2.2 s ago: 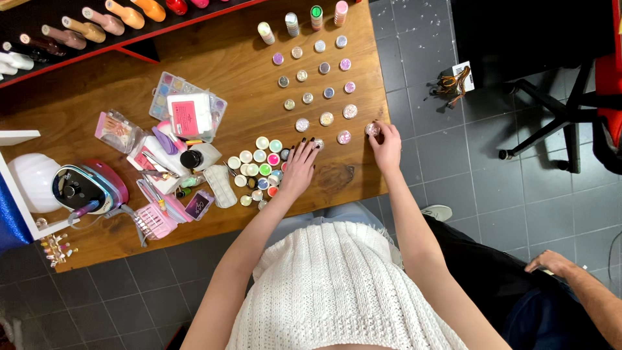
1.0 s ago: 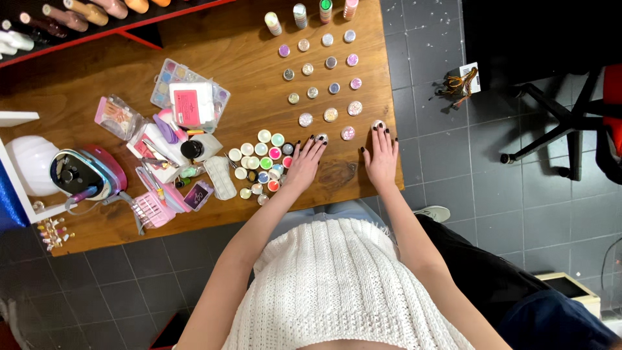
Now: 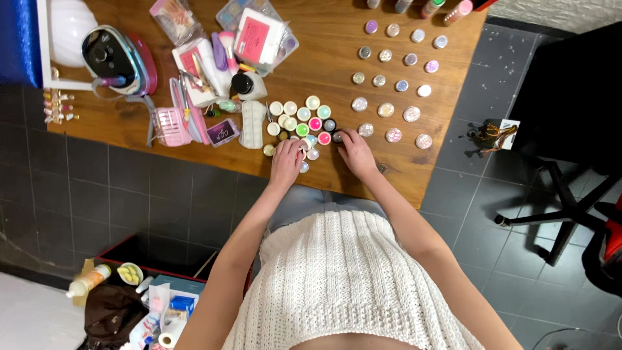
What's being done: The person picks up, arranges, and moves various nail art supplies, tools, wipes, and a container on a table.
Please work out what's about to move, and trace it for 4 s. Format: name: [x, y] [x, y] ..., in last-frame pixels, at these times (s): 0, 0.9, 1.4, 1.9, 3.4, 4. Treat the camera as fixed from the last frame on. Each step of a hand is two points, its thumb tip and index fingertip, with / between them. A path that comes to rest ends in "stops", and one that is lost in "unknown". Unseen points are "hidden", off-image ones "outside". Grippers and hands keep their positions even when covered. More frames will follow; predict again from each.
black jar of silver powder: [338, 136] hidden hidden [344, 152] [371, 158] [367, 156]
black jar of blue-grey powder: [329, 125] [328, 124] [335, 126] [335, 138] [342, 152] [343, 154]
black jar of gold powder: [287, 136] [281, 136] [286, 133] [287, 142] [311, 152] [327, 156]
left hand: [301, 153]/[303, 144] [279, 145]/[280, 131] [282, 141]/[285, 129] [283, 148]/[285, 136] [307, 157]/[313, 145] [321, 161]/[329, 151]
right hand: [340, 150]/[338, 133] [325, 132]/[331, 119] [328, 130]/[338, 120] [341, 158]/[349, 145] [340, 172]/[343, 154] [354, 173]/[366, 156]

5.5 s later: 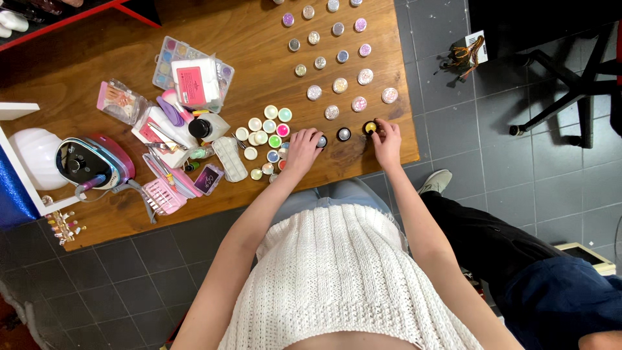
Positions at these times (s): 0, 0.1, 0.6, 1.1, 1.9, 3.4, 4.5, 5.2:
left hand: [319, 150]/[321, 133] [320, 149]/[321, 133] [294, 151]/[291, 136] [239, 180]/[238, 169] [251, 164]/[246, 153] [317, 163]/[323, 142] [281, 157]/[277, 142] [240, 147]/[235, 132]
right hand: [374, 133]/[378, 119] [374, 133]/[377, 120] [358, 128]/[358, 123] [291, 158]/[284, 154] [273, 158]/[261, 140] [348, 155]/[347, 134] [317, 136]/[309, 123] [271, 118]/[256, 104]

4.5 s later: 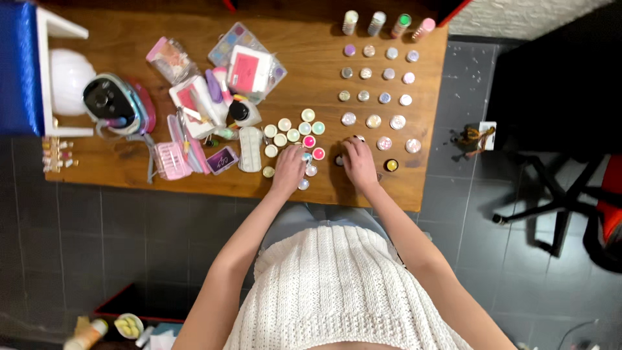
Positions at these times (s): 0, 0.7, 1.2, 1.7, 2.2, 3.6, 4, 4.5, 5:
white jar of pale yellow powder: [308, 116] [308, 116] [308, 116] [302, 110] [313, 76] [320, 29] stops
white jar of mint powder: [318, 127] [318, 127] [318, 127] [318, 127] [318, 127] [315, 124] [317, 121] [318, 113] [320, 58]
white jar of peach powder: hidden hidden hidden [280, 113] [284, 113] [286, 101] [283, 113] [276, 127] [270, 132]
left hand: [305, 162]/[307, 148] [271, 140]/[273, 125] [266, 127]/[276, 111] [278, 120]/[282, 107] [285, 122]/[282, 106] [281, 98]/[288, 102] [277, 105]/[287, 113] [270, 120]/[278, 129] [263, 125]/[272, 134]
right hand: [345, 156]/[343, 142] [309, 125]/[300, 108] [309, 125]/[313, 110] [296, 111]/[301, 97] [306, 80]/[312, 62] [311, 131]/[309, 111] [313, 126]/[313, 110] [314, 118]/[316, 100] [315, 64]/[325, 46]

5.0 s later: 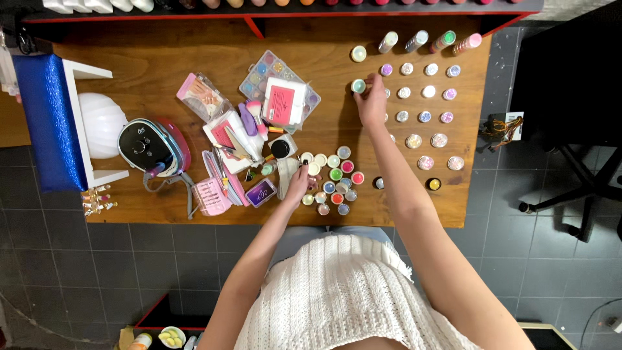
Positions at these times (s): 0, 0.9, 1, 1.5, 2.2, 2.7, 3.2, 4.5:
white jar of pale blue powder: [344, 153] [344, 153] [344, 153] [344, 154] [357, 107] stops
white jar of pale green powder: [333, 161] [333, 161] [333, 161] [333, 161] [333, 161] [333, 163] [340, 153] [356, 138]
white jar of peach powder: [313, 168] [309, 167] [308, 168] [310, 177] [310, 180] [312, 181] stops
left hand: [307, 162]/[314, 168] [304, 158]/[312, 166] [304, 159]/[311, 167] [305, 170]/[309, 170] [305, 172]/[309, 172] [307, 175]/[310, 174] [306, 180]/[309, 177] [314, 184]/[313, 177]
right hand: [356, 95]/[368, 76] [354, 103]/[360, 87] [350, 125]/[346, 117] [348, 160]/[341, 150] [356, 117]/[362, 99] [330, 173]/[335, 157] [337, 162]/[345, 150] [351, 189]/[350, 176]

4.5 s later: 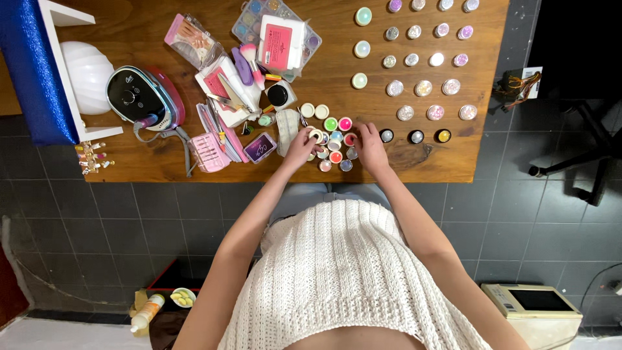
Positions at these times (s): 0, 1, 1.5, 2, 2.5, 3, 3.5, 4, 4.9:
white jar of peach powder: [315, 136] [331, 137] [357, 109] [358, 104] stops
white jar of bright yellow powder: [322, 112] [322, 112] [322, 112] [322, 112] [331, 102] [353, 117] [345, 107] [328, 95] [329, 96]
white jar of grey-green glitter: [307, 110] [307, 110] [307, 110] [306, 110] [310, 108] [319, 107] [317, 114] [315, 100] [314, 103]
left hand: [315, 137]/[314, 129] [326, 140]/[326, 129] [318, 142]/[321, 136] [308, 128]/[310, 115] [305, 117]/[310, 103] [313, 107]/[316, 103] [319, 119]/[316, 108] [314, 105]/[314, 93] [321, 136]/[328, 126]
right hand: [354, 139]/[353, 125] [331, 147]/[334, 129] [356, 119]/[362, 103] [335, 116]/[338, 102] [334, 111]/[328, 95] [360, 120]/[354, 104] [345, 115]/[347, 96] [332, 100]/[329, 84] [335, 150]/[334, 141]

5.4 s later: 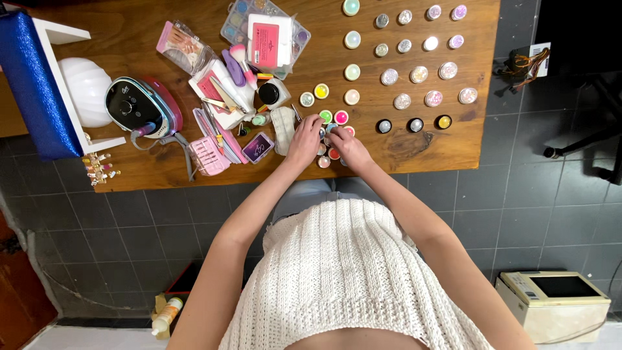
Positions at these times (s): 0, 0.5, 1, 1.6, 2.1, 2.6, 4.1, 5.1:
white jar of pale pink powder: [331, 128] [333, 128] [366, 121] [354, 124] hidden hidden hidden [292, 128]
white wipes pack with pink label: [269, 42] [269, 42] [269, 42] [269, 42] [269, 42] [269, 42] [216, 51] [194, 160]
left hand: [317, 134]/[324, 121] [319, 135]/[329, 118] [348, 154]/[358, 138] [339, 155]/[350, 143] [345, 150]/[353, 132] [317, 137]/[321, 127] [190, 141]/[177, 119] [178, 166]/[183, 152]
right hand: [330, 142]/[327, 137] [331, 144]/[328, 137] [366, 126]/[369, 113] [354, 130]/[356, 115] [350, 120]/[351, 98] [340, 116]/[337, 101] [214, 69]/[224, 39] [186, 75]/[172, 25]

